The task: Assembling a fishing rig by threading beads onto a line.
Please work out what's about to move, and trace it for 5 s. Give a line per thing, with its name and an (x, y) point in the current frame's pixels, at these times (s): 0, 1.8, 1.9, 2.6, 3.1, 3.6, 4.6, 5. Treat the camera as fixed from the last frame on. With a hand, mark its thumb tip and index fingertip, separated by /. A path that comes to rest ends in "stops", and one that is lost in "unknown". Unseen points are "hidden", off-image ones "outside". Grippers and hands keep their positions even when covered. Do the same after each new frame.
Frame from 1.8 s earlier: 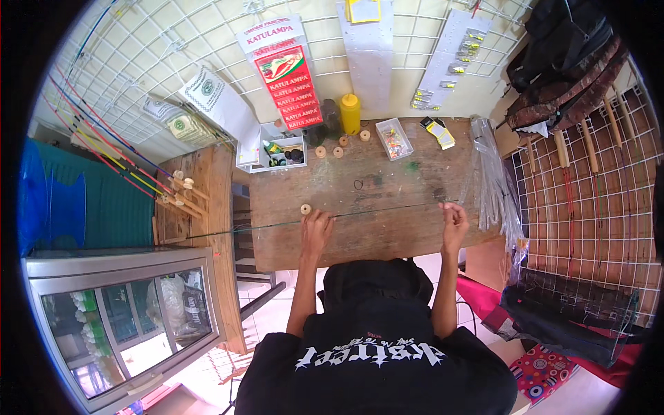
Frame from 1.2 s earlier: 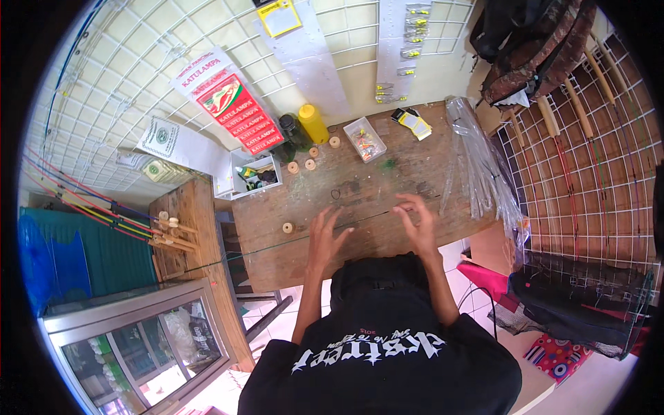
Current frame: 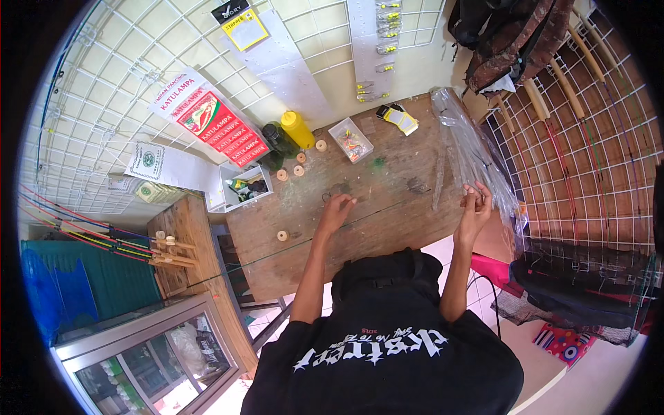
small yellow bead: (355, 200) (319, 214) (319, 215) hidden hidden hidden hidden (328, 228)
thin fishing line: (415, 192) (376, 202) (365, 207) (322, 207) (300, 207) (299, 201) (328, 204) (366, 215)
left hand: (354, 201)/(350, 202) (317, 215)/(314, 220) (318, 216)/(316, 219) (258, 203)/(256, 203) (221, 199)/(221, 199) (221, 190)/(217, 195) (250, 213)/(250, 210) (321, 230)/(324, 226)
right hand: (470, 189)/(475, 183) (434, 196)/(436, 191) (415, 202)/(417, 196) (393, 209)/(395, 207) (395, 209)/(396, 205) (394, 209)/(395, 205) (413, 205)/(413, 201) (411, 207)/(409, 200)

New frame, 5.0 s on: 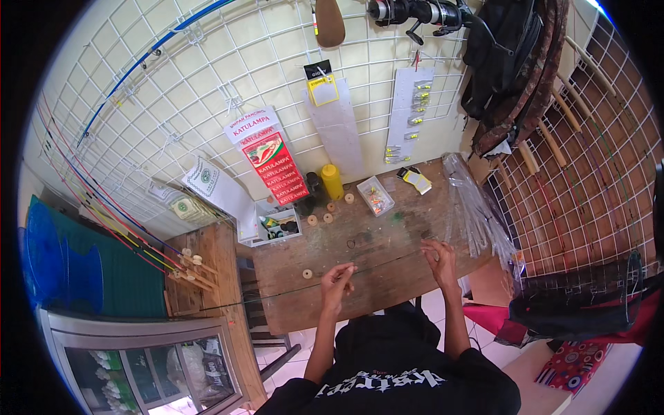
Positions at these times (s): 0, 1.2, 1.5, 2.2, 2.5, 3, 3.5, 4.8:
small yellow bead: (355, 268) (430, 244) stops
thin fishing line: (390, 256) (435, 242) (429, 247) stops
left hand: (349, 268)/(351, 266) (431, 248)/(430, 243) (426, 250)/(423, 246) stops
right hand: (426, 252)/(424, 246) (442, 245)/(442, 241) (436, 248)/(436, 244) stops

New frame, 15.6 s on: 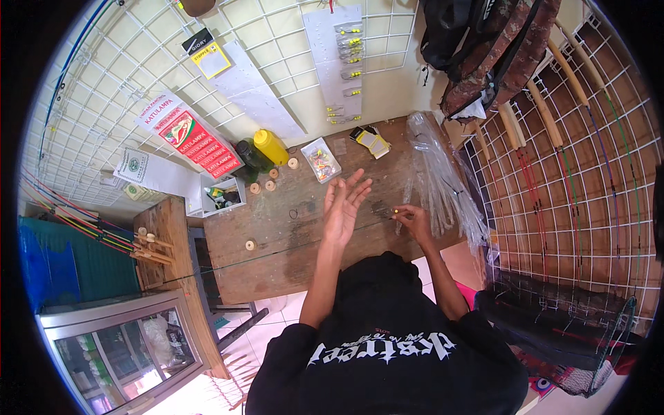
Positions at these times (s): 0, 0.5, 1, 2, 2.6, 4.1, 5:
thin fishing line: (382, 205) (386, 206) (400, 207) stops
left hand: (340, 182)/(345, 181) (373, 188)/(377, 188) (398, 201)/(394, 199) (399, 216)/(397, 208) (393, 215)/(398, 211) (396, 211)/(395, 205) (395, 205)/(393, 205)

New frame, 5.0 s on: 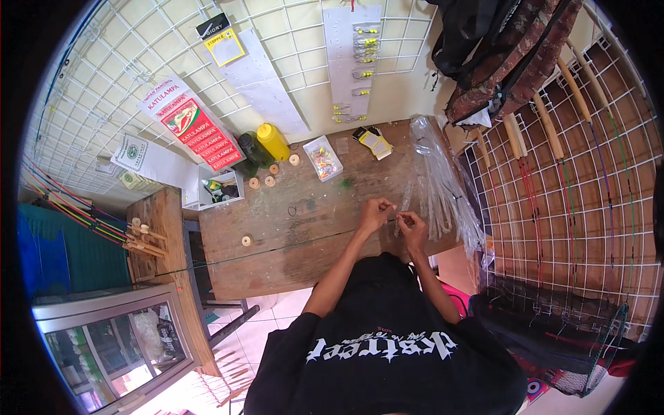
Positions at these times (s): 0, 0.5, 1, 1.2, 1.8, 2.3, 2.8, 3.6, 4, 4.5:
right hand: (398, 217)/(400, 214) (398, 217)/(401, 213) (400, 212)/(402, 211) (401, 209)/(402, 208) (402, 210)/(403, 209) (402, 212)/(404, 209) (404, 212)/(407, 209) (403, 210)/(404, 208) (404, 211)/(404, 209) (412, 206)/(413, 204)

